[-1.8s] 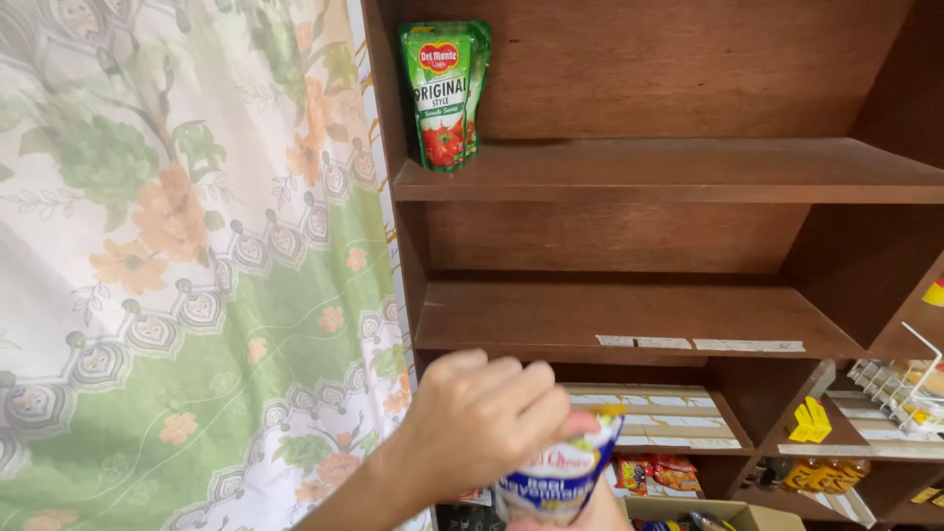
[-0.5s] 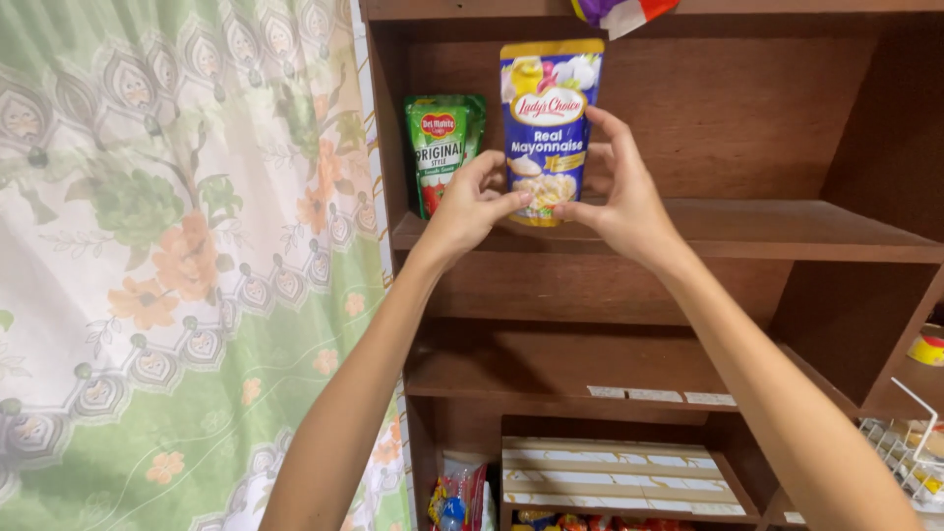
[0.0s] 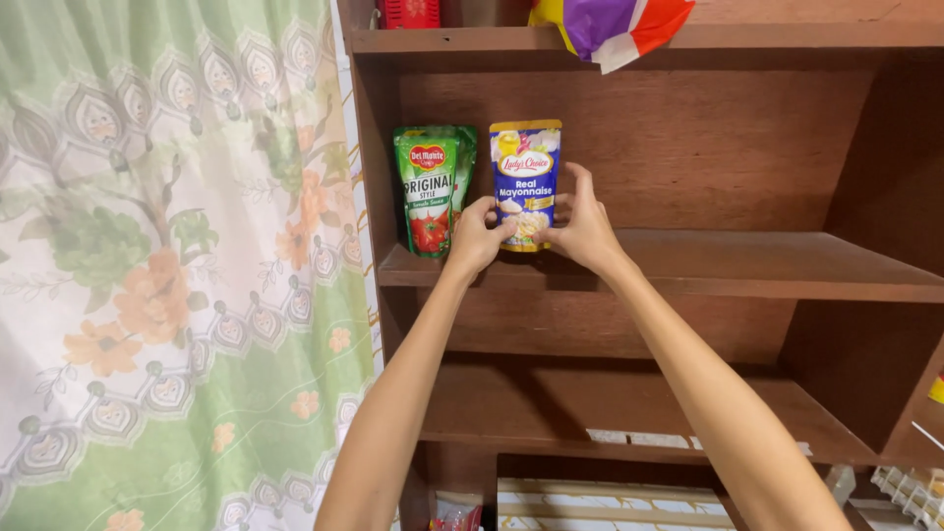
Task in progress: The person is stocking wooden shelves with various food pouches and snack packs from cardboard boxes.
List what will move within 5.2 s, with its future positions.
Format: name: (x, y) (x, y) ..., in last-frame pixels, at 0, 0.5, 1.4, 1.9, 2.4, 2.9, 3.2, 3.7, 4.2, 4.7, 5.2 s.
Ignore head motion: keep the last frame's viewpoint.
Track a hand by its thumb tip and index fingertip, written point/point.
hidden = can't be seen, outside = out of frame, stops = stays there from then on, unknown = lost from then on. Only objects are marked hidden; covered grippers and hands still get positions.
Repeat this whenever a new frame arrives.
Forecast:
Lady's Choice mayonnaise pouch: (525, 186) (502, 186) (510, 175) (505, 174) (500, 175) (506, 139) (506, 139) hidden hidden hidden hidden
left hand: (514, 224)/(507, 207) (494, 229)/(483, 220) (492, 229)/(483, 215) (491, 229)/(490, 214) (489, 233)/(486, 221) (524, 201)/(522, 193) (576, 265)/(574, 259) outside outside outside outside
right hand: (536, 237)/(565, 164) (516, 236)/(528, 211) (520, 244)/(525, 228) (520, 247)/(523, 232) (516, 248)/(522, 235) (528, 193)/(527, 185) (591, 260)/(588, 254) outside outside outside outside

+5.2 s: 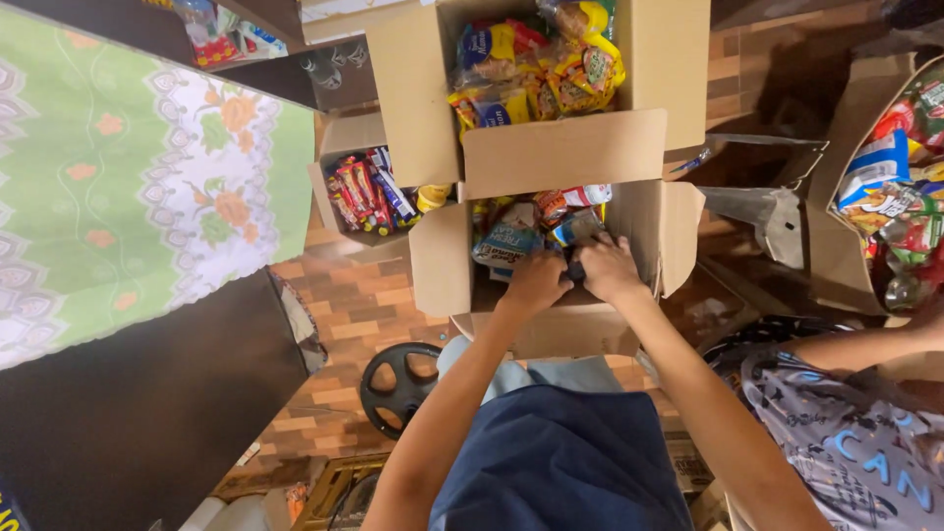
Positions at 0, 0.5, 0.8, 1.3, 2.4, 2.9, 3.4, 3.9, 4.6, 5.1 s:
Lady's Choice mayonnaise pouch: hidden hidden hidden (548, 303) (290, 348) (260, 371) (272, 367) (314, 394) (274, 344) (262, 338)
left hand: (572, 284)/(564, 270) (555, 276)/(556, 268) (571, 273)/(573, 264) (515, 282)/(467, 246) (269, 318)/(306, 320) (221, 365)/(236, 316) (211, 330)/(248, 303) (261, 408)/(275, 379) (189, 297)/(209, 263) (284, 304)/(311, 296)
right hand: (591, 281)/(575, 262) (579, 288)/(569, 265) (568, 283)/(563, 255) (548, 297)/(551, 273) (267, 477)/(227, 443) (285, 424)/(285, 381) (287, 406)/(282, 371) (348, 400)/(355, 328) (283, 365)/(292, 346) (237, 434)/(205, 368)

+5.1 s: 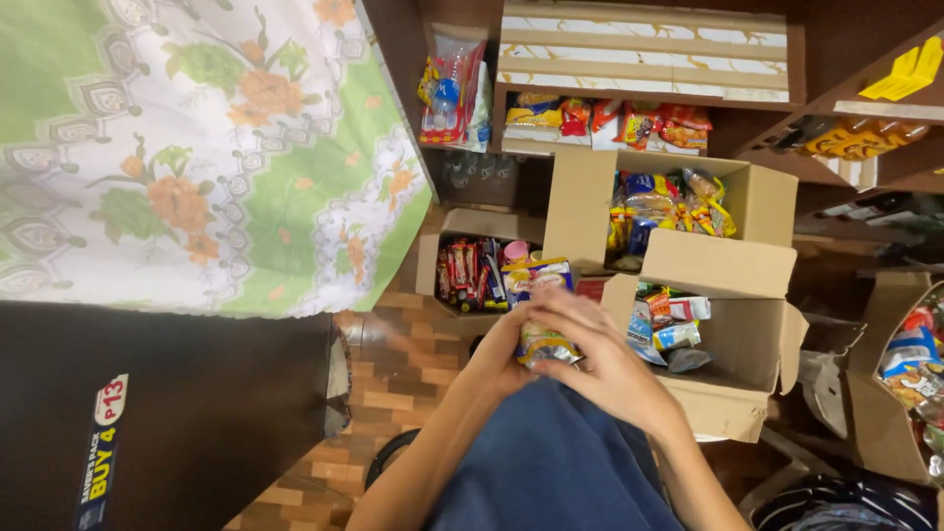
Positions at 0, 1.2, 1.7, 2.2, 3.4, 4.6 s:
Lady's Choice mayonnaise pouch: (543, 313) (543, 304) (541, 317) (564, 339) (551, 342) outside
left hand: (538, 300)/(558, 300) (555, 310)/(557, 290) (544, 302)/(548, 300) (563, 319)/(572, 318) (541, 337)/(545, 306) outside
right hand: (538, 369)/(531, 313) (540, 372)/(531, 350) (534, 375)/(524, 358) (580, 330)/(563, 309) (549, 395)/(576, 314) outside

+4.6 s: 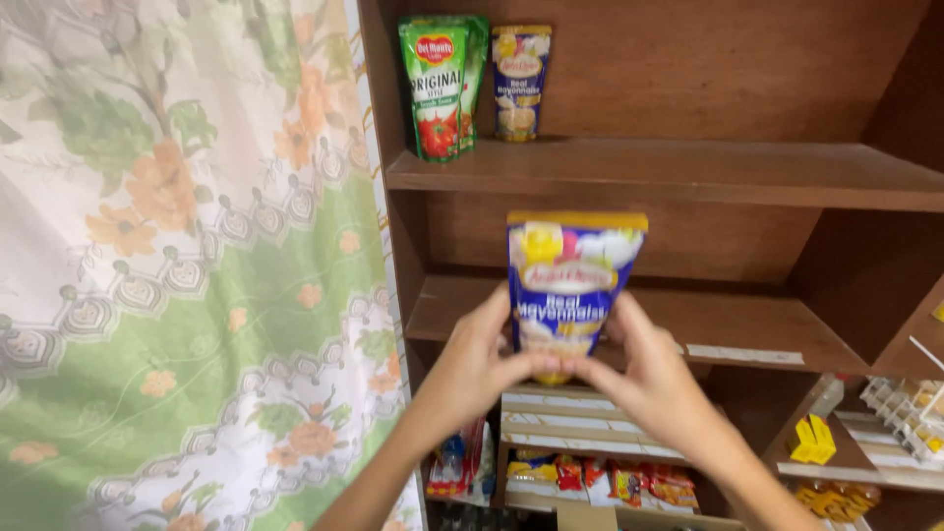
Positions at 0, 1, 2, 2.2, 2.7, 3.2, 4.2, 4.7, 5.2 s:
Lady's Choice mayonnaise pouch: (566, 299) (525, 106) (519, 122) (520, 113) (522, 109) (522, 111) (520, 110) (518, 89) (518, 89)
left hand: (553, 358)/(543, 292) (525, 166)/(512, 143) (514, 177)/(495, 166) (516, 169)/(497, 159) (503, 165)/(504, 155) (506, 177)/(507, 169) (513, 181)/(509, 170) (538, 177)/(532, 174) (602, 334)/(592, 328)
right hand: (565, 359)/(576, 296) (531, 169)/(544, 136) (517, 181)/(537, 170) (528, 173)/(554, 151) (535, 181)/(527, 173) (531, 183)/(527, 170) (529, 185)/(530, 172) (548, 182)/(544, 175) (606, 345)/(606, 330)

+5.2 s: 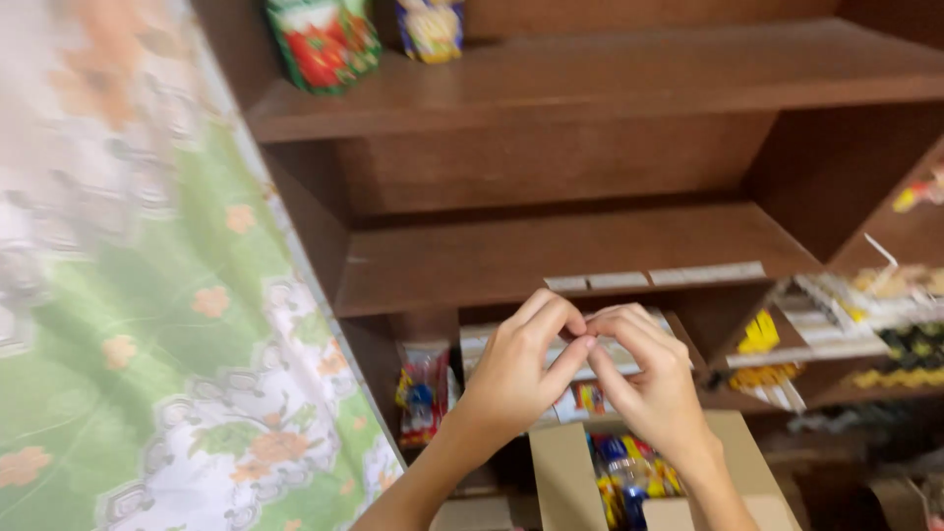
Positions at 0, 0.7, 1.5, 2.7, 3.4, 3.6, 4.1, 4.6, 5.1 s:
left hand: (587, 344)/(574, 336) outside outside outside outside outside outside outside outside
right hand: (590, 348)/(587, 330) outside outside outside outside outside outside outside outside

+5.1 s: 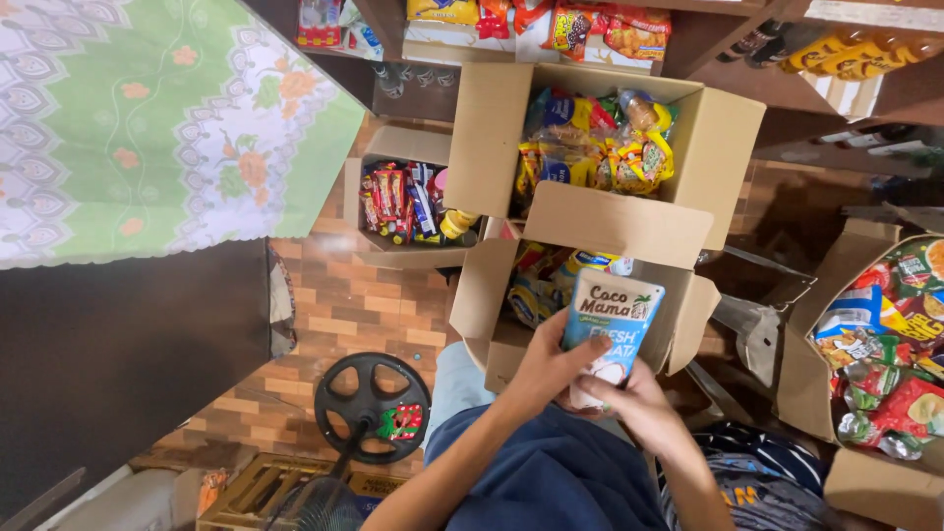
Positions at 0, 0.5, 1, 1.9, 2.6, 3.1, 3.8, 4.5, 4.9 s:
Coco Mama coconut milk pouch: (605, 339) (576, 353) (571, 362) (599, 358) (556, 344) (439, 271) hidden hidden hidden
left hand: (601, 339)/(603, 319) (583, 309)/(589, 306) (572, 297)/(584, 305) (615, 313)/(618, 308) (563, 291)/(554, 272) (362, 224)/(403, 194) unknown
right hand: (590, 384)/(588, 362) (565, 407)/(562, 377) (556, 405)/(557, 383) (583, 404)/(589, 370) (525, 398)/(540, 340) (427, 306)/(444, 242) unknown

